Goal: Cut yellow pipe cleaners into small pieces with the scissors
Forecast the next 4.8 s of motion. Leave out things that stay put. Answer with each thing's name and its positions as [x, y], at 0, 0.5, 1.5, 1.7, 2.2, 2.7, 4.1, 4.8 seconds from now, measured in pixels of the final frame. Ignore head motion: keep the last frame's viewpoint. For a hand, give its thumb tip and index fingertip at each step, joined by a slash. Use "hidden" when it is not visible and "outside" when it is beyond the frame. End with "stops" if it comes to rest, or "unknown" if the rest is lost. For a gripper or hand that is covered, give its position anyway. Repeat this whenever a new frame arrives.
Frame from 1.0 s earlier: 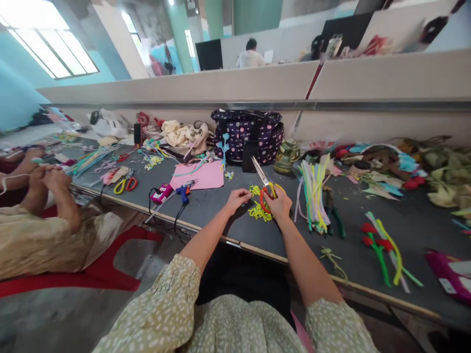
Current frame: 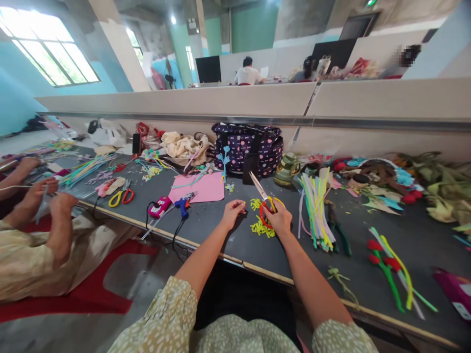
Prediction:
scissors with red and yellow handles: [265, 200] [268, 199] [258, 209] stops
short yellow pipe cleaner piece: [244, 205] [241, 202] [234, 189] stops
left hand: [245, 205]/[245, 205] [243, 202]/[242, 202] [235, 189]/[236, 190] stops
right hand: [264, 207]/[270, 202] [266, 204]/[271, 201] [258, 217]/[262, 209] stops

